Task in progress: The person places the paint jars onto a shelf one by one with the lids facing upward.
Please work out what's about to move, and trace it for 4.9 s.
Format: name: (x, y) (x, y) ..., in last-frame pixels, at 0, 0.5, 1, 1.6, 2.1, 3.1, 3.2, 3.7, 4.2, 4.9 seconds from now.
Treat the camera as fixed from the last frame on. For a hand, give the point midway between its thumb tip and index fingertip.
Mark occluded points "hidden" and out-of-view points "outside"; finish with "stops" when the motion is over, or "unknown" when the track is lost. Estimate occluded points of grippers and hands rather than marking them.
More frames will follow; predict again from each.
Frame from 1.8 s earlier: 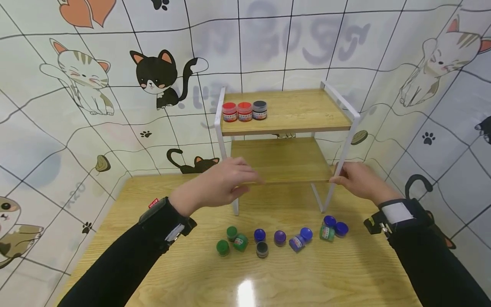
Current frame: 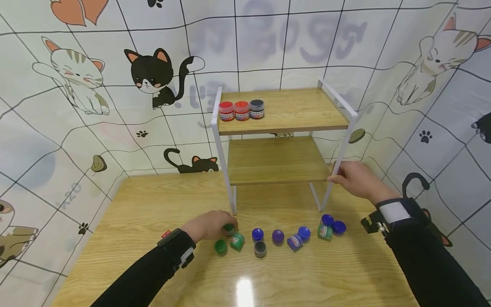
green-lidded paint jar: (229, 229) (230, 228) (231, 227) (232, 227) (233, 224) (243, 220) (245, 219) (255, 216) (265, 203) (281, 170)
left hand: (235, 233) (235, 233) (237, 230) (238, 227) (239, 222) (250, 217) (252, 216) (262, 214) (271, 202) (287, 170)

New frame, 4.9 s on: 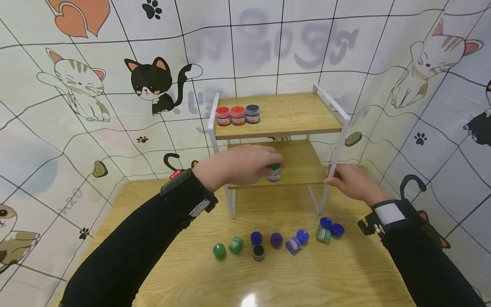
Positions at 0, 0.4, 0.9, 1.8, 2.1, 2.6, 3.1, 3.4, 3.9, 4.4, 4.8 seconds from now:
green-lidded paint jar: (274, 172) (276, 153) (278, 130) (268, 114) stops
left hand: (282, 172) (285, 151) (286, 127) (276, 111) (276, 109) (276, 107) (277, 116) (277, 132) (269, 169) (260, 195) (252, 213)

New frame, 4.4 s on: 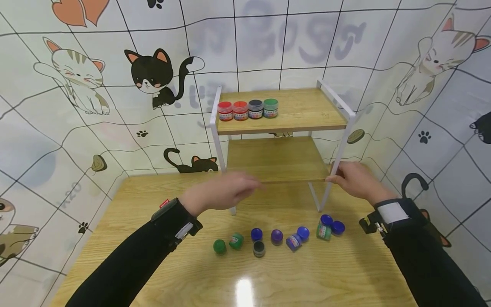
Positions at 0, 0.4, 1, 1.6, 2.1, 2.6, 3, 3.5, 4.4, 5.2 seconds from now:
green-lidded paint jar: (219, 246) (219, 246) (219, 246) (219, 246) (224, 243) (224, 241) (225, 238) (225, 240) (225, 233) (229, 225)
left hand: (262, 192) (254, 210) (234, 231) (232, 247) (231, 250) (224, 248) (230, 246) (229, 246) (228, 239) (233, 228)

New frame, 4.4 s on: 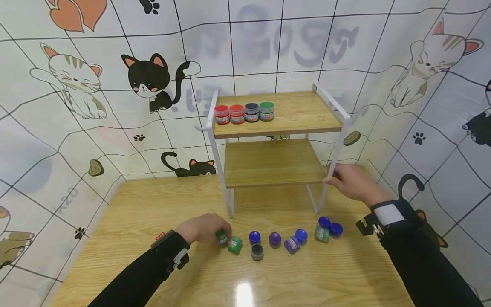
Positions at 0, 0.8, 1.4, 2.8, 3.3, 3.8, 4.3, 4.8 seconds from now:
green-lidded paint jar: (222, 236) (226, 228) (236, 223) (272, 184) (283, 153) (288, 122) (285, 111) (282, 112)
left hand: (225, 242) (231, 231) (242, 226) (279, 187) (291, 155) (296, 124) (292, 111) (291, 112)

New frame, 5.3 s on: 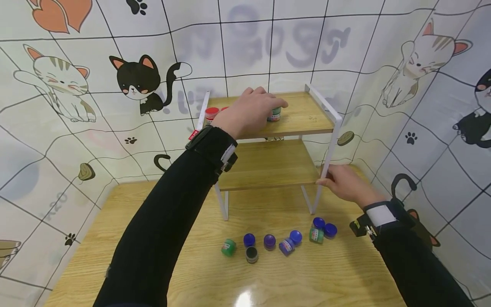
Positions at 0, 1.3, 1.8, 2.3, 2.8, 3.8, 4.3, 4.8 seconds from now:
left hand: (282, 111) (288, 148) (270, 187) (257, 216) (240, 238) (241, 244) stops

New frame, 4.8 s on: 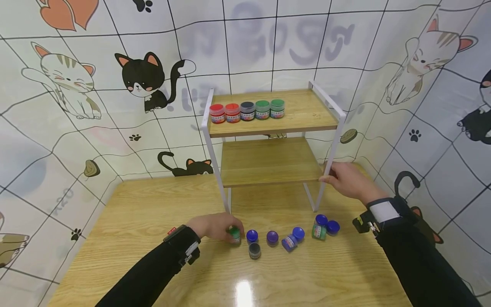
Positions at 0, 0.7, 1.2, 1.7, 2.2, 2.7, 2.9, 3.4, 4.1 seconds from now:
green-lidded paint jar: (235, 235) (236, 235) (237, 230) (241, 226) (249, 223) (263, 213) (268, 207) (277, 186) (297, 152)
left hand: (242, 240) (241, 237) (243, 232) (247, 230) (255, 225) (269, 217) (275, 209) (282, 187) (303, 153)

